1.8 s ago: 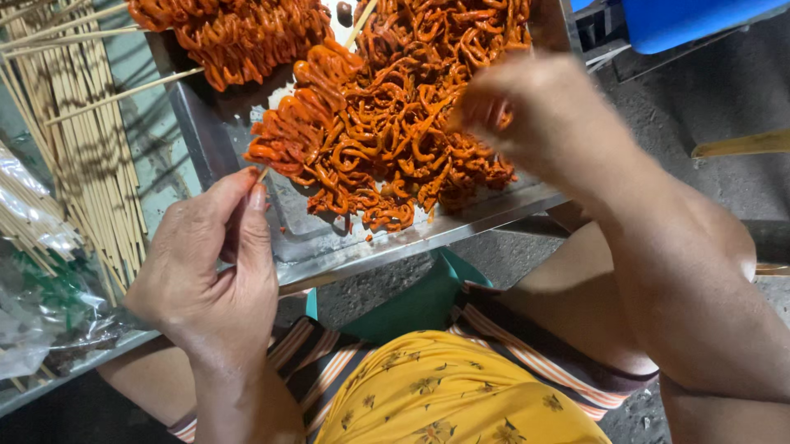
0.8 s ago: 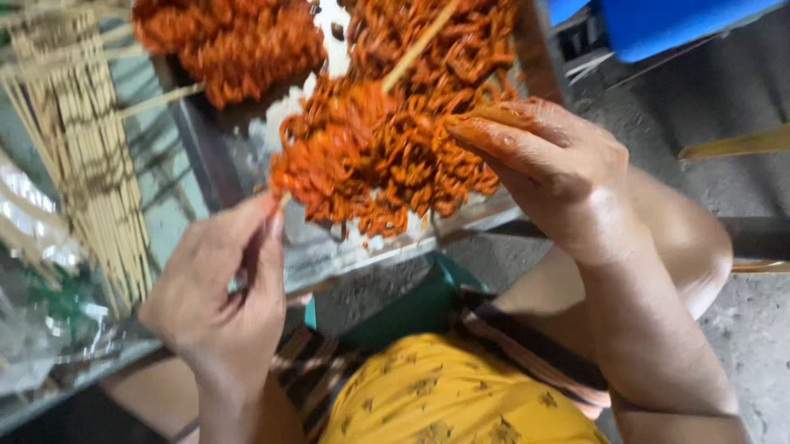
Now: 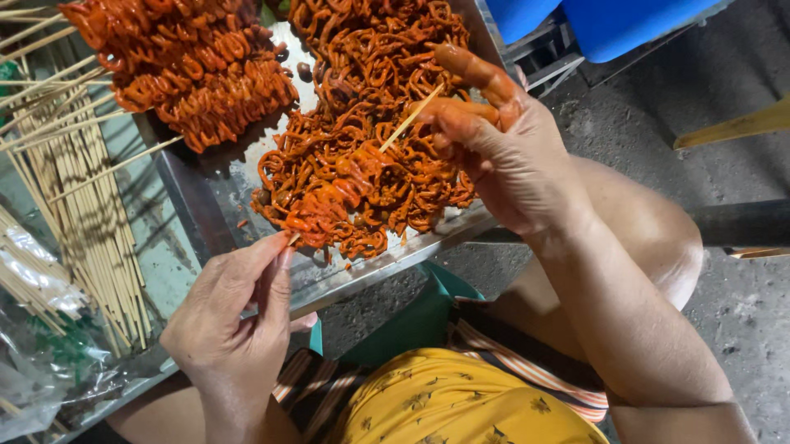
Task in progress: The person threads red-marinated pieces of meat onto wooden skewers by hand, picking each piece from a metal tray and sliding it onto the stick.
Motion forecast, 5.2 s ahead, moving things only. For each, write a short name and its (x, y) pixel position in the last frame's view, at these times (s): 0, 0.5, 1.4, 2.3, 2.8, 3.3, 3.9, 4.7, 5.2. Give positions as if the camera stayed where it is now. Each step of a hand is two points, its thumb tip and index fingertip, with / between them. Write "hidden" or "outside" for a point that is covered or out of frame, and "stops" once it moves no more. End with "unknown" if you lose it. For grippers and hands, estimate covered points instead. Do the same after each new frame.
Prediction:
wooden skewer with marinated meat: (352, 176) (338, 166) (343, 162) (347, 178) (343, 185) (365, 186) (348, 174) (356, 181) (350, 172)
red marinated meat strand: hidden hidden (426, 143) (439, 104) (431, 115) (428, 117) (428, 104) (433, 112) (420, 96)
left hand: (285, 252)/(275, 237) (277, 237)/(267, 224) (285, 238)/(279, 220) (275, 251)/(268, 236) (263, 256)/(255, 244) (289, 254)/(280, 244) (275, 242)/(263, 230) (279, 246)/(268, 230) (280, 238)/(269, 230)
right hand: (457, 112)/(450, 63) (418, 155)/(383, 119) (428, 126)/(420, 113) (455, 94)/(440, 94) (448, 109)/(428, 108) (432, 135)/(417, 120) (482, 95)/(479, 81) (470, 91)/(456, 80) (474, 86)/(448, 64)

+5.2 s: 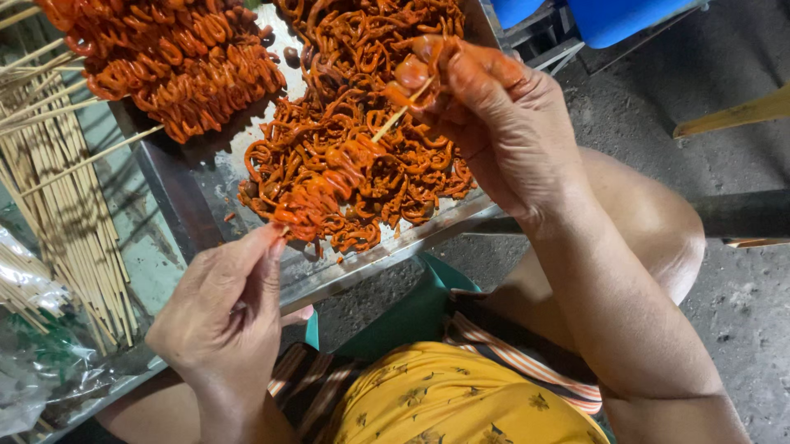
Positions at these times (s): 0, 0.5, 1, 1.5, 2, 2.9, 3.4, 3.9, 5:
wooden skewer with marinated meat: (346, 166) (351, 171) (348, 170) (363, 176) (355, 168) (352, 171) stops
red marinated meat strand: (416, 86) (425, 91) (416, 84) (418, 101) (412, 101) (409, 95) (411, 97) (415, 94) (410, 103)
left hand: (275, 235)/(263, 228) (277, 239)/(264, 232) (278, 242)/(264, 229) (287, 249)/(278, 239) (292, 248)/(278, 236) (290, 251)/(279, 236) (279, 258)/(269, 246) stops
right hand: (472, 75)/(445, 53) (472, 80)/(458, 64) (459, 87)/(463, 76) (453, 100)/(447, 83) (461, 83)/(444, 100) (466, 88)/(459, 66) (468, 88)/(467, 66) (457, 90)/(450, 78) (464, 89)/(450, 65)

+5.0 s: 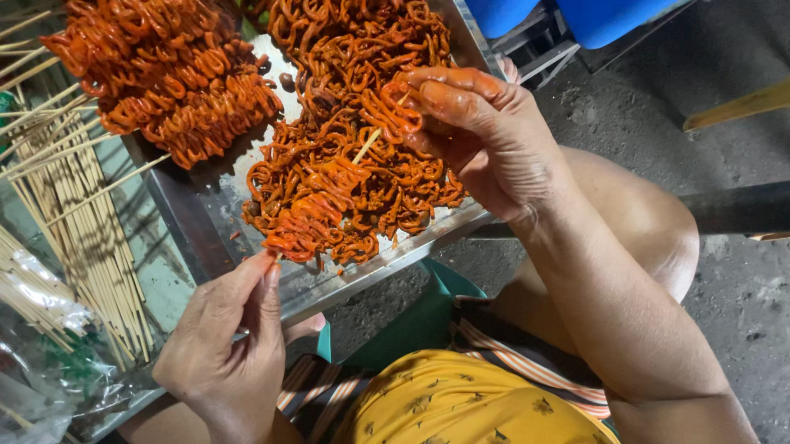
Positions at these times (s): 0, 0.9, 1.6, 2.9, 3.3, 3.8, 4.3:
wooden skewer with marinated meat: (336, 184) (338, 185) (345, 174) (343, 159) (251, 145) (246, 146) (232, 155)
red marinated meat strand: (391, 111) (391, 106) (395, 96) (357, 130) (259, 106) (257, 106) (241, 113)
left hand: (271, 266)/(255, 256) (271, 266)/(258, 251) (285, 254)/(271, 240) (282, 247)/(269, 238) (210, 253)/(195, 249) (203, 248)/(189, 247) (193, 259)/(172, 253)
right hand: (442, 95)/(428, 73) (441, 94)/(436, 77) (436, 89)/(422, 72) (467, 83)/(470, 55) (463, 142)/(450, 128) (423, 151)/(418, 140) (414, 124)/(401, 126)

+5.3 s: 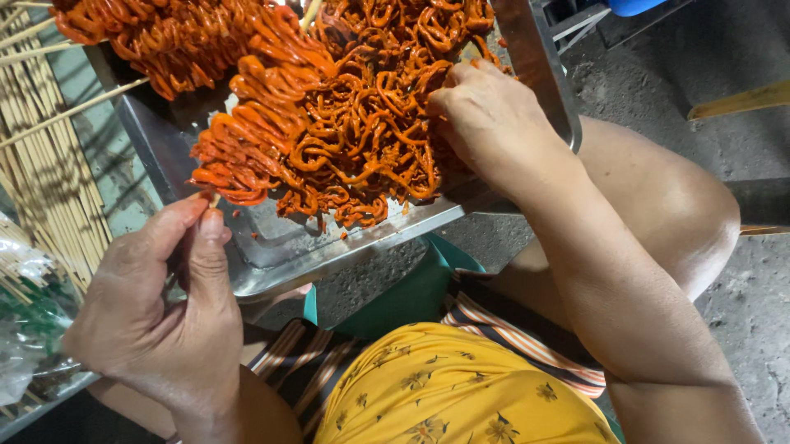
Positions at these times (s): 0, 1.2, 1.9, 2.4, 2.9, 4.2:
wooden skewer with marinated meat: (269, 102) (364, 135) (364, 150) (366, 147) (373, 140) (372, 138)
red marinated meat strand: (289, 54) (387, 110) (385, 128) (387, 127) (397, 120) (391, 120)
red marinated meat strand: hidden (447, 82) (461, 78) (451, 84) (457, 82) (469, 67)
left hand: (213, 214)/(191, 204) (283, 223)/(273, 205) (279, 232)/(263, 215) (274, 221)/(260, 205) (284, 221)/(272, 207) (283, 222)/(268, 209)
right hand: (446, 127)/(442, 106) (472, 56)/(439, 50) (483, 57)/(461, 66) (468, 71)/(439, 82) (471, 61)/(446, 75) (510, 53)/(503, 34)

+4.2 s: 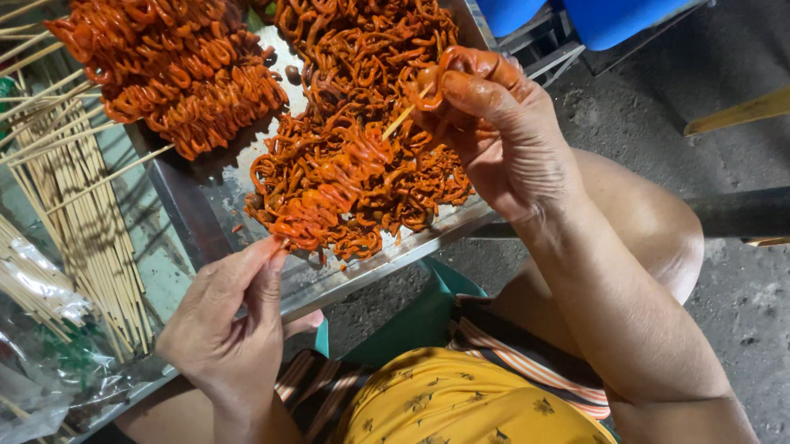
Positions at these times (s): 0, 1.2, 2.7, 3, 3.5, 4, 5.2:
wooden skewer with marinated meat: (353, 169) (352, 172) (357, 180) (349, 175) (350, 174) (330, 165) (352, 176)
red marinated meat strand: (369, 150) (368, 151) (375, 160) (368, 155) (366, 153) (345, 145) (367, 160)
red marinated meat strand: (432, 99) (422, 97) (423, 115) (408, 110) (407, 105) (410, 88) (423, 112)
left hand: (277, 252)/(261, 241) (270, 254)/(257, 241) (271, 266)/(256, 251) (266, 256)/(250, 248) (272, 258)/(259, 252) (253, 260)/(235, 252) (268, 259)/(254, 247)
right hand: (466, 84)/(461, 67) (454, 89)/(443, 70) (444, 101)/(442, 89) (431, 95)/(409, 90) (414, 150)/(399, 118) (496, 90)/(494, 80) (461, 101)/(456, 79)

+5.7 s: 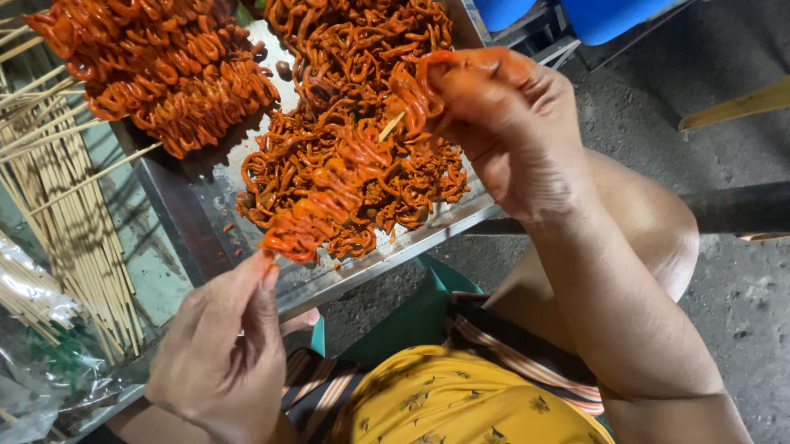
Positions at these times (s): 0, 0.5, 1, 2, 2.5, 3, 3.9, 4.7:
red marinated meat strand: (417, 95) (414, 101) (416, 111) (417, 106) (404, 113) (393, 101) (401, 108) (397, 104)
left hand: (261, 258)/(247, 251) (266, 258)/(252, 252) (264, 252)/(246, 245) (270, 259)/(252, 245) (271, 261)/(259, 249) (275, 260)/(260, 248) (289, 262)/(281, 242) (286, 257)/(272, 243)
right hand: (469, 89)/(454, 77) (456, 92)/(442, 75) (454, 102)/(449, 88) (453, 96)/(440, 76) (438, 109)/(432, 90) (457, 76)/(445, 63) (452, 91)/(443, 74) (437, 100)/(428, 82)

